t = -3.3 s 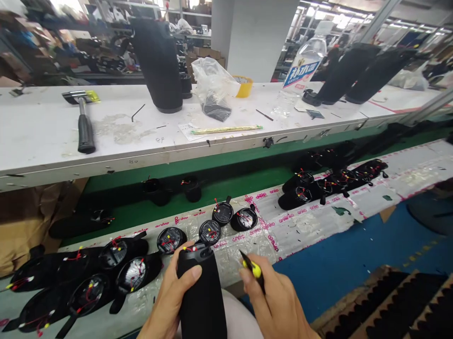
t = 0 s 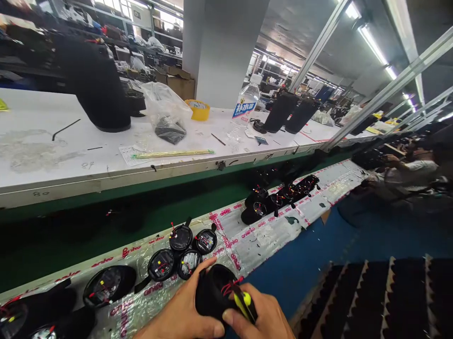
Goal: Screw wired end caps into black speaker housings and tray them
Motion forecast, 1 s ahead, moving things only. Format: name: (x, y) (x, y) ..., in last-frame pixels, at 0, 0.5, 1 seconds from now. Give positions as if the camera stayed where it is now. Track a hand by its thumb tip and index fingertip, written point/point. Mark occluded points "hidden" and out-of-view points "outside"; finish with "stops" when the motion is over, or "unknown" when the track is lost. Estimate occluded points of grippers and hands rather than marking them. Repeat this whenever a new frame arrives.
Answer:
yellow and black screwdriver: (244, 302) (216, 306) (213, 307)
black speaker housing: (214, 297) (191, 310) (187, 310)
left hand: (220, 330)/(220, 265) (201, 293)/(199, 274) (200, 294)/(182, 269)
right hand: (228, 304)/(231, 293) (218, 313)/(211, 299) (214, 311)/(211, 304)

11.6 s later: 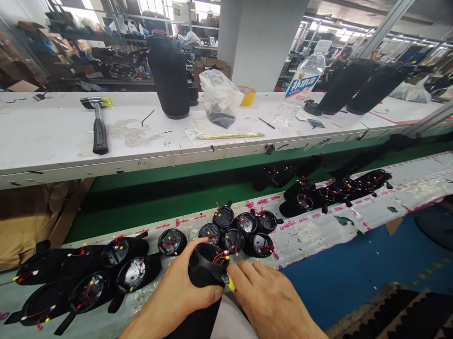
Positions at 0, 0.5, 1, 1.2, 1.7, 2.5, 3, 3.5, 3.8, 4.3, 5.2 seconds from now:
yellow and black screwdriver: (230, 282) (230, 279) (232, 281) (231, 280) (230, 280) (229, 277) (257, 262) (234, 275) (235, 273) (238, 276) (230, 284)
black speaker housing: (203, 287) (204, 289) (205, 290) (204, 290) (203, 291) (204, 288) (198, 291) (207, 276) (209, 275) (207, 281) (207, 287)
left hand: (216, 288)/(212, 242) (218, 286)/(213, 244) (220, 287)/(215, 246) (219, 287)/(214, 246) (217, 286)/(210, 245) (221, 282)/(214, 245) (209, 276)/(209, 243) (198, 251)/(201, 229) (199, 252)/(195, 235) (214, 283)/(202, 235) (212, 293)/(206, 239)
right hand: (247, 286)/(231, 276) (242, 285)/(231, 282) (246, 284)/(233, 279) (246, 285)/(232, 276) (251, 289)/(231, 274) (246, 282)/(232, 280) (246, 265)/(240, 259) (214, 295)/(225, 259) (212, 289)/(228, 259) (240, 282)/(234, 270) (240, 288)/(232, 280)

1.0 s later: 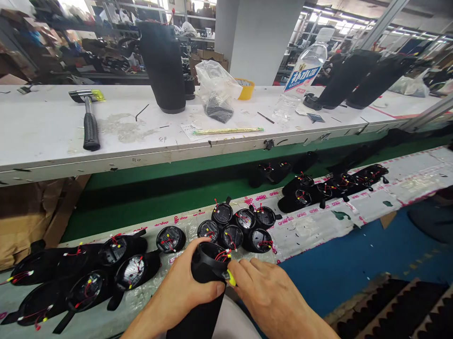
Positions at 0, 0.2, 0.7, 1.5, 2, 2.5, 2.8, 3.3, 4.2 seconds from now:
yellow and black screwdriver: (231, 278) (230, 276) (228, 276) (228, 273) (255, 259) (233, 272) (234, 269) (237, 273) (229, 281)
black speaker housing: (203, 287) (203, 288) (202, 288) (203, 286) (197, 288) (205, 274) (207, 272) (206, 278) (206, 284)
left hand: (218, 284)/(213, 243) (218, 284)/(212, 244) (216, 283)/(208, 243) (220, 279)/(213, 242) (207, 274)/(207, 240) (196, 249)/(199, 227) (197, 249)/(193, 233) (212, 281)/(200, 232) (211, 290)/(204, 237)
right hand: (245, 280)/(231, 275) (244, 281)/(230, 272) (250, 284)/(230, 270) (245, 278)/(231, 277) (244, 262)/(238, 255) (213, 291)/(223, 256) (211, 285)/(227, 256) (239, 278)/(233, 266) (239, 284)/(230, 277)

